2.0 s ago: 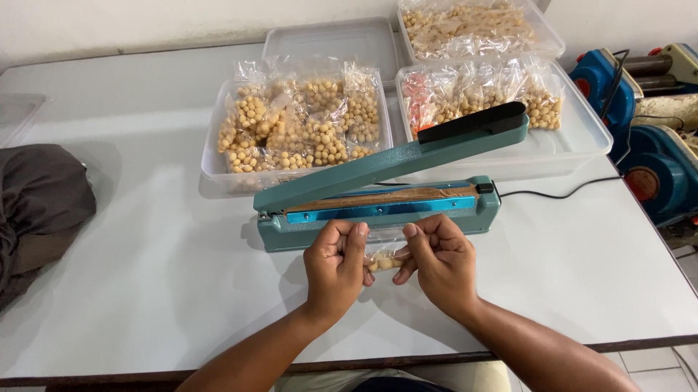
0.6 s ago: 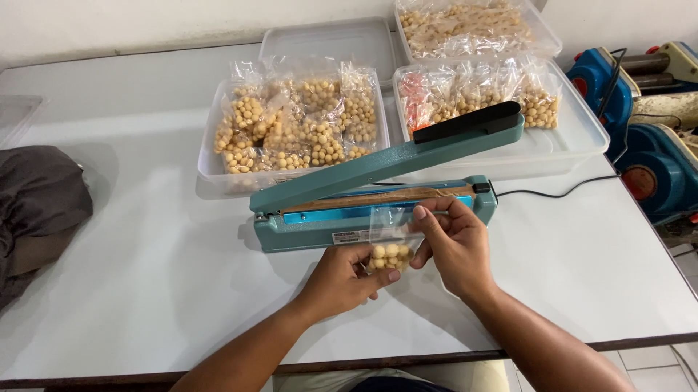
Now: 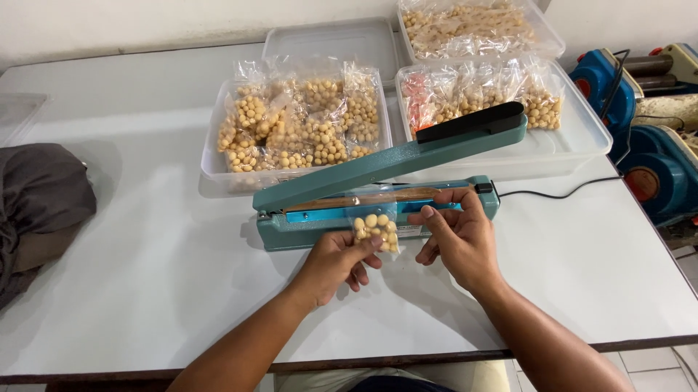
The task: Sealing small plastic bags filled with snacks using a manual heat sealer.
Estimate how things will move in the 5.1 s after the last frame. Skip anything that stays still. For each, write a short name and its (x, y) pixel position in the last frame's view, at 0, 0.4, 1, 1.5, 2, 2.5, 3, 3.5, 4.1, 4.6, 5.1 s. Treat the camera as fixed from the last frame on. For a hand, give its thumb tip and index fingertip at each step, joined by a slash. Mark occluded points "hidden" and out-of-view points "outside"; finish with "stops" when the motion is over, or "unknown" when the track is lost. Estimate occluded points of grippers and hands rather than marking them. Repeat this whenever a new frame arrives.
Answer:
small clear bag of beige snack balls: (375, 223) (366, 219) stops
teal heat sealer lever with black handle: (392, 162) (392, 162) (392, 162) (383, 175) (380, 185) (377, 189) stops
left hand: (384, 236)/(377, 251) (372, 222)/(374, 246) (366, 217)/(375, 241) (363, 216)/(373, 241) (361, 214)/(372, 240) (360, 214)/(371, 242) (378, 239)/(343, 184) (392, 254)/(356, 176) stops
right hand: (429, 212)/(436, 199) (426, 216)/(434, 204) (434, 166)/(462, 121) (411, 181)/(437, 128) (419, 197)/(437, 145) (419, 202)/(440, 154) (415, 208)/(437, 156) (413, 212)/(439, 155) (411, 215)/(435, 153) stops

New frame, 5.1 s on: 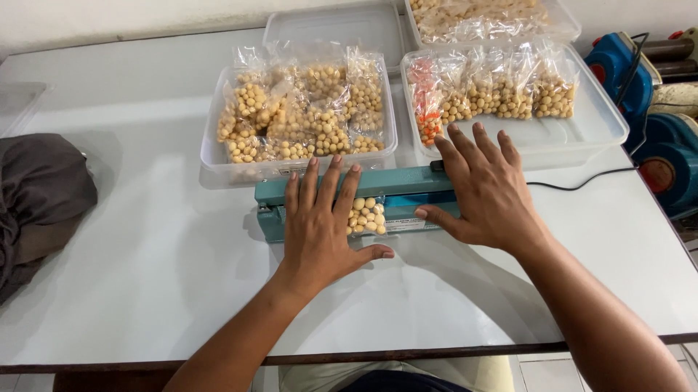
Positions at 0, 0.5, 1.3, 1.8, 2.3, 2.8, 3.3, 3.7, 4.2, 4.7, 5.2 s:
small clear bag of beige snack balls: (366, 215) (366, 215) (366, 215) (366, 215) (366, 215) (362, 213) (361, 212) (362, 207) (358, 196) (356, 213) (359, 214)
teal heat sealer lever with black handle: (377, 182) (378, 181) (379, 182) (380, 182) (379, 182) (389, 167) (395, 151) stops
left hand: (397, 252)/(357, 167) (394, 251)/(357, 168) (396, 256)/(356, 168) (398, 254)/(357, 169) (362, 234)/(324, 252) (367, 231)/(363, 275) (356, 221)/(363, 268) (355, 221)/(365, 248) (351, 215)/(368, 238) (362, 238)/(350, 220) (358, 230)/(353, 224)
right hand: (417, 212)/(438, 138) (414, 216)/(440, 136) (415, 219)/(439, 139) (414, 223)/(443, 140) (418, 216)/(444, 137) (414, 183)/(444, 110) (403, 181)/(432, 175) (374, 222)/(375, 244) (371, 199)/(369, 209) (371, 239)/(372, 216) (366, 234)/(371, 223)

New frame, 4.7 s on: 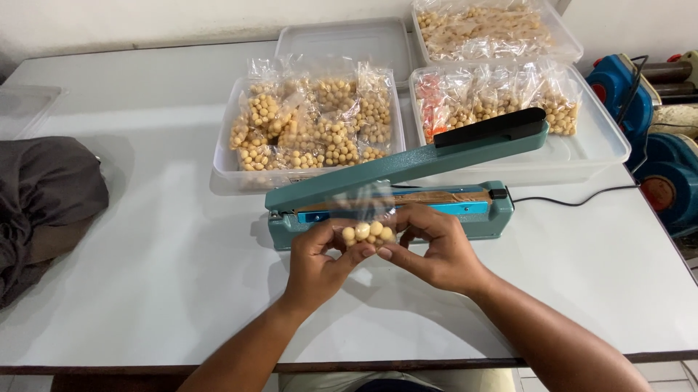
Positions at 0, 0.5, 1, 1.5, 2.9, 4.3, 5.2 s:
small clear bag of beige snack balls: (366, 223) (370, 224) (374, 242) (372, 229) (370, 222) (318, 132) (334, 116)
left hand: (372, 248)/(360, 230) (369, 240)/(364, 234) (373, 247)/(369, 244) (367, 238)/(369, 236) (368, 241)/(362, 228) (300, 92)/(291, 96) (426, 297)/(428, 276)
right hand: (382, 249)/(383, 226) (377, 244)/(382, 233) (409, 213)/(406, 215) (379, 248)/(389, 227) (379, 238)/(381, 227) (379, 275)/(374, 262) (513, 147)/(545, 157)

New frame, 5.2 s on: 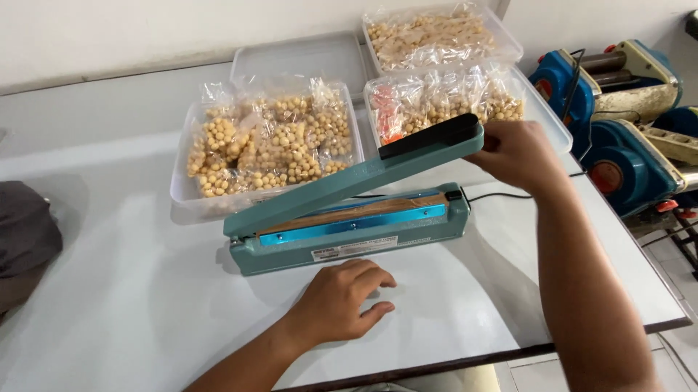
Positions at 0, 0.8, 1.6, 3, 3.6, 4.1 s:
small clear bag of orange and beige snacks: (390, 131) (390, 128) (379, 268) (338, 268) (352, 259) (353, 255)
left hand: (391, 309)/(391, 287) (383, 304)/(380, 280) (385, 304)/(374, 251) (336, 253)/(336, 244) (352, 263)/(348, 245) (360, 283)/(349, 244)
right hand: (460, 151)/(490, 158) (402, 132)/(417, 131) (400, 251)/(399, 253) (352, 298)/(356, 257) (365, 273)/(374, 245) (360, 283)/(359, 246)

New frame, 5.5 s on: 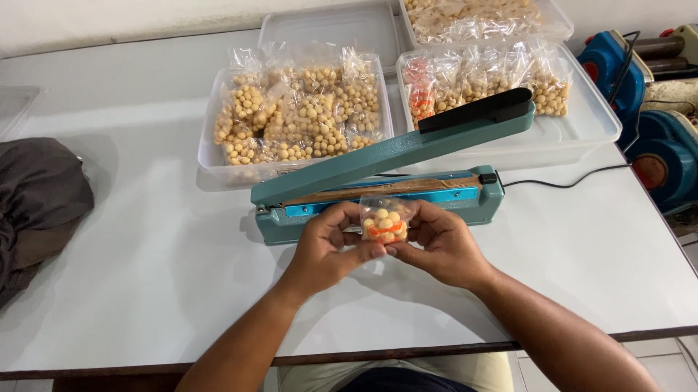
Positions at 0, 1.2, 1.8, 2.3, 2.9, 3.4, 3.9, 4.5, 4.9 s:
small clear bag of orange and beige snacks: (385, 222) (384, 219) (386, 228) (380, 228) (385, 232) (390, 234) (387, 240) (387, 235) (385, 232)
left hand: (385, 254)/(375, 225) (385, 241)/(375, 211) (389, 257)/(383, 219) (384, 242)/(380, 218) (376, 228)/(378, 219) (376, 229)/(379, 222) (386, 237)/(382, 229) (380, 233)/(379, 227) (374, 225)/(375, 223)
right hand: (386, 251)/(393, 226) (390, 250)/(395, 223) (393, 246)/(398, 233) (397, 236)/(404, 226) (395, 238)/(401, 218) (404, 226)/(409, 223) (391, 242)/(397, 224) (399, 229)/(402, 225) (400, 228)/(401, 224)

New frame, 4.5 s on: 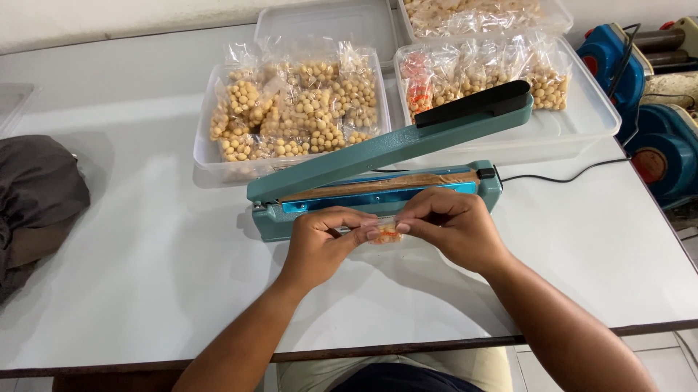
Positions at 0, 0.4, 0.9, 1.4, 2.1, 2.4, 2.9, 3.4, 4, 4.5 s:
left hand: (377, 229)/(377, 222) (371, 221)/(372, 219) (385, 244)/(379, 220) (382, 229)/(383, 221) (368, 216)/(373, 215) (368, 218)/(375, 213) (363, 214)/(370, 209) (362, 214)/(370, 211) (371, 222)/(371, 202) (362, 212)/(370, 209)
right hand: (396, 224)/(400, 221) (397, 223)/(398, 220) (398, 221)/(395, 219) (391, 230)/(392, 222) (402, 215)/(399, 215) (400, 214)/(396, 216) (402, 215)/(397, 210) (407, 213)/(407, 213) (403, 215)/(406, 213) (400, 218)/(402, 207)

